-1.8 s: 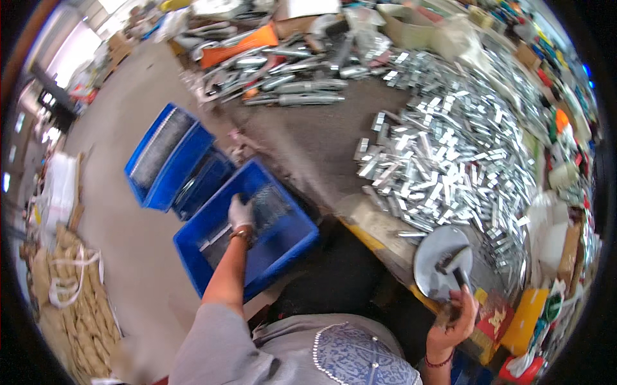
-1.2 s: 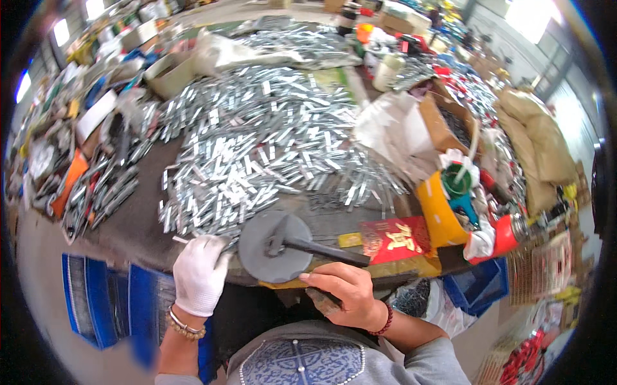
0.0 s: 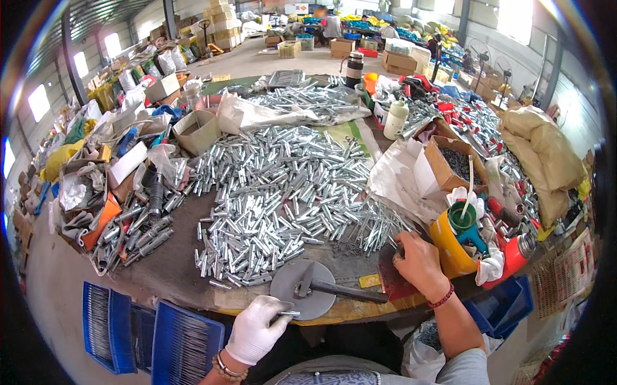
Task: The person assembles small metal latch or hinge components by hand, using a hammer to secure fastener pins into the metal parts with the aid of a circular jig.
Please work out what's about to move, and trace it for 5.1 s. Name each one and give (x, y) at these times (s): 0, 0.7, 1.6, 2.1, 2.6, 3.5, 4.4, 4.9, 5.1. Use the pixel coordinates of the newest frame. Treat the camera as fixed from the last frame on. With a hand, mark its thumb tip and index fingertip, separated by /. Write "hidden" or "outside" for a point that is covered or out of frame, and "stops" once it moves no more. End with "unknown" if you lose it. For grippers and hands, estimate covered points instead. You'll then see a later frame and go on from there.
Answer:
thin metal rod: (393, 244) (340, 280) (311, 308) (310, 305) (312, 306) (311, 307) (310, 305) (321, 302) (324, 300)
right hand: (397, 257)/(399, 242) (351, 288)/(345, 273) (328, 314)/(327, 312) (329, 311)/(321, 306) (334, 313)/(334, 310) (330, 312)/(329, 309) (327, 300)/(320, 296) (343, 259)/(344, 257) (343, 266)/(344, 259)

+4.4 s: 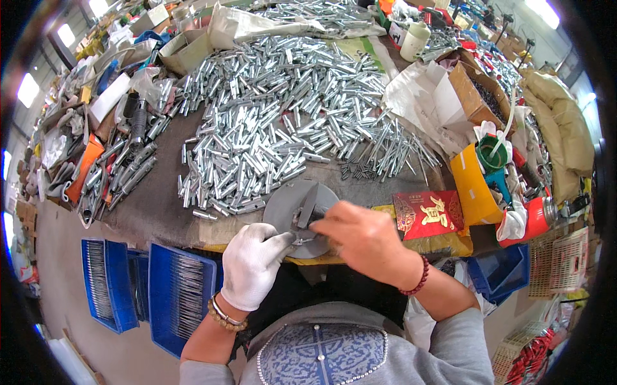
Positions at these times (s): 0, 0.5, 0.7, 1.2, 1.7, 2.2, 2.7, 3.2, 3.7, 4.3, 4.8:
hammer with dark handle: (319, 213) (319, 213) (319, 213) (319, 213) (319, 213) (319, 213) (328, 237) (328, 216) (334, 215) stops
silver slotted metal sleeve: (292, 242) (292, 243) (294, 242) (294, 241) (290, 244) (295, 240) (293, 240) (292, 243) (293, 242) (226, 248) (183, 279)
thin metal rod: (310, 240) (324, 235) (327, 234) (307, 239) (308, 238) (309, 238) (315, 238) (322, 243) (311, 272) (252, 280) hidden
left hand: (288, 249)/(288, 238) (289, 249)/(290, 237) (290, 249)/(292, 235) (287, 248)/(292, 236) (287, 247)/(290, 236) (289, 246)/(288, 237) (289, 248)/(289, 235) (287, 250)/(287, 237) (284, 263)/(273, 235) (236, 264)/(213, 240) (191, 277)/(180, 275)
right hand: (332, 234)/(324, 229) (352, 184)/(353, 182) (352, 192)/(353, 183) (318, 244)/(290, 206) (308, 247)/(284, 223) (317, 254)/(295, 229) (358, 252)/(329, 231) (353, 238)/(329, 214) (321, 294)/(317, 269) (344, 264)/(334, 233) (361, 242)/(363, 210)

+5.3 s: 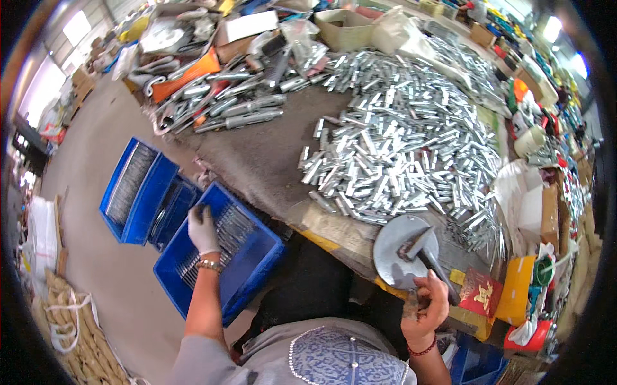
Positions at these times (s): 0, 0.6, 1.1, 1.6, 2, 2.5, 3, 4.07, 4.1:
silver slotted metal sleeve: (322, 202) (313, 203) (355, 230) (396, 263) (395, 263) (395, 266) stops
thin metal rod: hidden hidden (479, 250) (411, 276) (403, 271) (403, 271) (408, 275) (398, 269) (398, 269)
left hand: (206, 207)/(200, 205) (303, 210)/(295, 198) (343, 232)/(340, 203) (380, 264)/(385, 256) (377, 263)/(384, 254) (377, 266)/(382, 258) stops
right hand: (410, 295)/(429, 271) (417, 312)/(426, 296) (484, 258)/(493, 253) (424, 296)/(428, 282) (416, 288)/(421, 283) (416, 287)/(421, 286) (449, 258)/(449, 245) (404, 277)/(412, 240) (403, 277)/(411, 240)

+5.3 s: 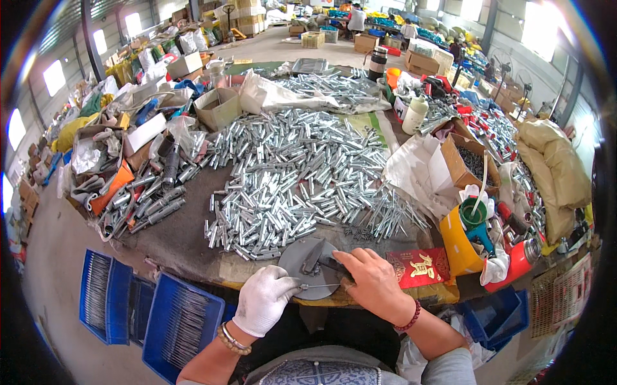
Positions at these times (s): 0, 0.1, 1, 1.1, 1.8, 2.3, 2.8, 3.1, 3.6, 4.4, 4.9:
silver slotted metal sleeve: (299, 287) (298, 288) (301, 285) (301, 285) (301, 285) (292, 289) (185, 317) (182, 315) hidden hidden hidden
thin metal rod: (326, 285) (326, 286) (326, 288) (327, 288) (316, 309) (303, 315) hidden hidden hidden hidden hidden
left hand: (296, 291)/(296, 284) (295, 293)/(295, 285) (295, 291)/(297, 282) (295, 291)/(297, 281) (292, 300)/(286, 280) (298, 304)/(281, 277) (192, 319)/(181, 316) (187, 314)/(178, 312) (158, 283)/(158, 284) (258, 264)/(251, 259) (257, 266)/(252, 261)
right hand: (349, 279)/(336, 254) (355, 284)/(339, 255) (357, 293)/(330, 272) (359, 288)/(333, 265) (327, 327)/(322, 310) (313, 338)/(306, 318) (358, 287)/(353, 269) (355, 293)/(354, 270) (337, 306)/(331, 286) (372, 285)/(372, 268) (415, 226)/(421, 218)

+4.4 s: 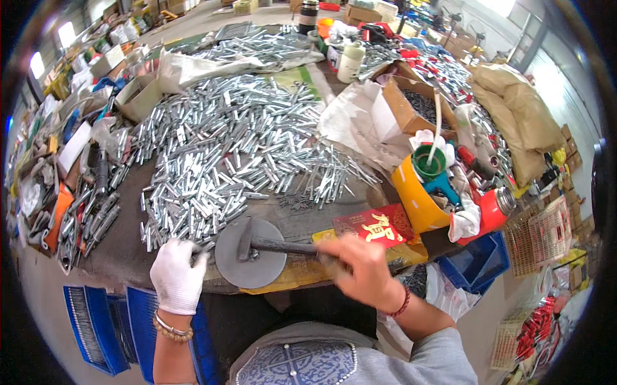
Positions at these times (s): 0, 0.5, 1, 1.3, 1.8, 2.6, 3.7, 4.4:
silver slotted metal sleeve: (202, 248) (205, 251) (236, 274) (238, 272) (239, 268) (240, 270) (245, 274) (242, 276)
thin metal rod: hidden hidden hidden hidden (352, 210) (307, 230) (261, 272) (271, 268)
left hand: (203, 256)/(194, 254) (203, 259)/(196, 255) (229, 279)/(223, 275) (236, 280)/(229, 271) (238, 279)/(231, 266) (241, 277)/(235, 270) (241, 279)/(237, 271) (239, 282)/(237, 273)
right hand: (325, 261)/(319, 244) (367, 183)/(372, 174) (361, 206)/(362, 194) (353, 163)/(356, 152) (375, 201)/(370, 191) (322, 239)/(313, 224) (284, 274)/(278, 270) (309, 231)/(300, 223)

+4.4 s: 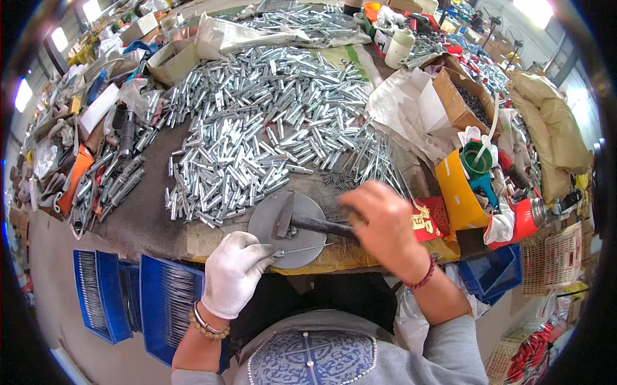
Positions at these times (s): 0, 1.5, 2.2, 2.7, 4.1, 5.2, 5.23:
silver slotted metal sleeve: (274, 254) (279, 251) hidden hidden (278, 255) (186, 274) (182, 278)
thin metal rod: (307, 248) (295, 248) hidden hidden (300, 259) (213, 293) (209, 294)
left hand: (269, 261)/(269, 251) (272, 257)/(272, 247) (273, 256)/(270, 249) (269, 256)/(267, 247) (274, 261)/(272, 248) (194, 282)/(181, 274) (191, 285)/(180, 278)
right hand: (352, 214)/(344, 204) (301, 252)/(279, 217) (284, 259)/(260, 233) (289, 266)/(261, 241) (324, 274)/(318, 263) (355, 240)/(355, 211) (354, 239)/(356, 210)

